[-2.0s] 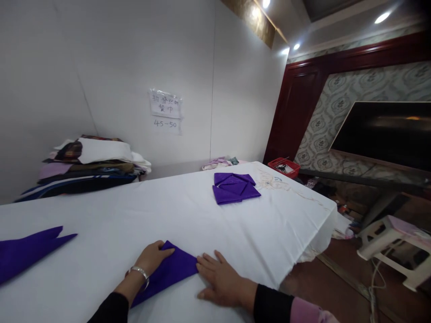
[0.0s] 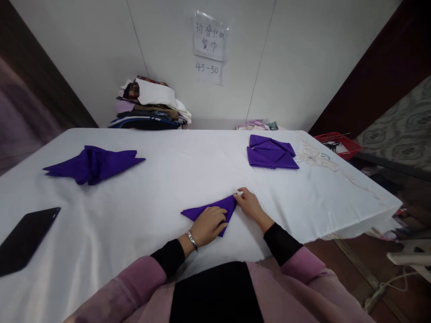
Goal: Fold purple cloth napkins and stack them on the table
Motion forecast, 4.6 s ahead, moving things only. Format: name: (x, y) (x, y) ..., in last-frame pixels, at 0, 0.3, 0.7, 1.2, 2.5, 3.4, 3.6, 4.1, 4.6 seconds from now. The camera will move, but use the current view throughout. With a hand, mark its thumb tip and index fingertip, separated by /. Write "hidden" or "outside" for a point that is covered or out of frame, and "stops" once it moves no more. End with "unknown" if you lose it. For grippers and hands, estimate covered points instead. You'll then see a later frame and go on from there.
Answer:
purple cloth napkin: (219, 207) (219, 207) (215, 220) (210, 218) (209, 217) (221, 213) (222, 214) (216, 224) (218, 209)
left hand: (226, 224)/(227, 224) (222, 223)/(227, 220) (224, 226)/(228, 211) (188, 214)/(187, 209) (186, 209)/(186, 206) (218, 221)/(216, 204) (216, 213)/(217, 205) (213, 211)/(211, 212) unknown
right hand: (235, 195)/(236, 192) (238, 199)/(236, 191) (218, 206)/(215, 193) (216, 211)/(217, 196) (214, 211)/(215, 195) (241, 197)/(241, 189) (240, 207)/(240, 199) (227, 214)/(228, 199) (224, 213)/(222, 202)

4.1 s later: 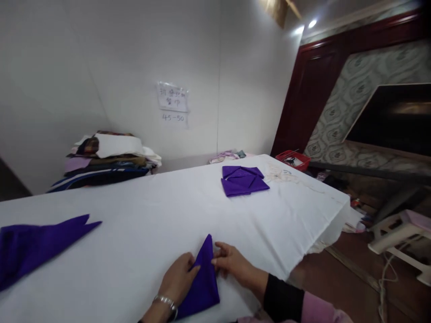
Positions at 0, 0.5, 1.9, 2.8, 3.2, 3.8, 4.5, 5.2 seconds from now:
purple cloth napkin: (202, 283) (200, 262) (266, 198) hidden hidden (267, 190) stops
right hand: (212, 264)/(212, 243) (207, 265)/(204, 251) (271, 198)/(272, 194) unknown

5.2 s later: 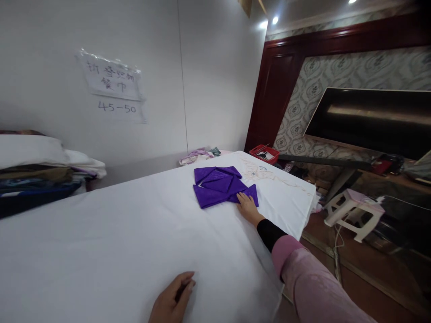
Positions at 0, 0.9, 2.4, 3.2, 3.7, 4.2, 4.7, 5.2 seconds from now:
purple cloth napkin: (249, 194) (245, 194) (249, 195) (245, 196) (246, 196) (251, 202) stops
left hand: (193, 284)/(194, 277) (194, 283)/(196, 277) (194, 284)/(195, 278) (194, 284)/(196, 278) (194, 284)/(196, 278) (177, 287)/(184, 282) outside unknown
right hand: (238, 204)/(237, 195) (243, 200)/(243, 192) (236, 198)/(237, 189) (244, 198)/(246, 191) (232, 204)/(231, 196) (183, 278)/(168, 268) (169, 302)/(154, 299) (171, 300)/(159, 297)

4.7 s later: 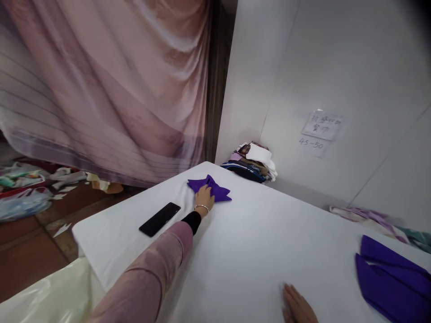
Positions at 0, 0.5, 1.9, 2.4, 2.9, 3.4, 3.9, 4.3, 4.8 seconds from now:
purple cloth napkin: (201, 186) (202, 178) (278, 281) (276, 290) outside (268, 293) (268, 281) outside (288, 292)
left hand: (213, 196)/(213, 188) (210, 182)/(210, 180) (244, 279)/(247, 272) (252, 275)/(249, 270) (271, 288)/(267, 283) (233, 242)/(229, 237) (290, 313)/(292, 299) (268, 261)/(264, 269) (215, 203)/(214, 203)
right hand: (285, 308)/(286, 290) (286, 308)/(281, 292) (267, 321)/(268, 285) (279, 297)/(269, 288) (274, 297)/(262, 295) (318, 297)/(302, 285) unknown

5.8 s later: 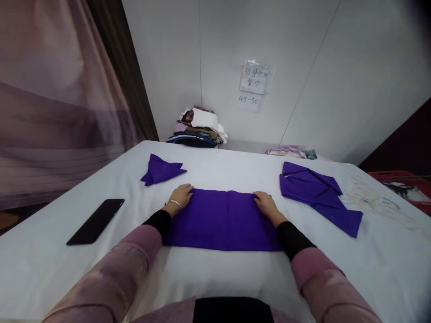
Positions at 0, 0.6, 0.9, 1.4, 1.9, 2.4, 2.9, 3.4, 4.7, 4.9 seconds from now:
purple cloth napkin: (224, 219) (223, 218) (222, 218) (223, 220) (220, 157) (219, 236) (229, 237) (243, 161) (223, 217) (220, 217)
left hand: (192, 193)/(195, 189) (189, 190)/(189, 192) (183, 190)/(185, 190) (178, 214)/(182, 215) (127, 110)/(133, 99) (99, 267)/(116, 258) (178, 185)/(178, 184) unknown
right hand: (256, 199)/(251, 195) (258, 193)/(255, 194) (263, 195)/(260, 196) (269, 217)/(266, 220) (332, 137)/(326, 133) (347, 276)/(333, 262) (289, 195)/(285, 195) (394, 184)/(397, 164) (264, 195)/(262, 193) (260, 190)/(258, 188)

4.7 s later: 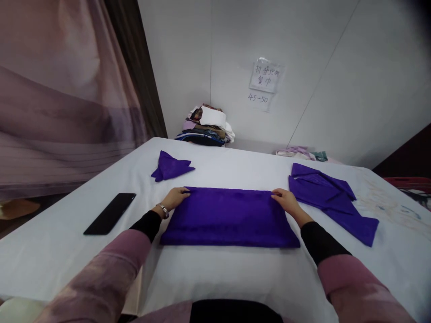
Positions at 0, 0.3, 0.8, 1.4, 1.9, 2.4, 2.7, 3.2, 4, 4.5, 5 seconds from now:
left hand: (191, 194)/(192, 195) (190, 190)/(191, 190) (187, 188)/(186, 185) (190, 191)/(186, 186) (218, 235)/(219, 218) (215, 224)/(213, 208) (202, 213)/(196, 200) (203, 212)/(197, 200) (226, 223)/(222, 207) (181, 227)/(173, 213) (212, 200)/(208, 189)
right hand: (273, 196)/(271, 194) (268, 191)/(267, 189) (273, 194)/(272, 187) (268, 194)/(269, 186) (222, 238)/(226, 216) (263, 231)/(269, 213) (223, 211)/(230, 195) (251, 210)/(257, 198) (260, 230)/(264, 215) (268, 238)/(272, 222) (211, 205)/(217, 193)

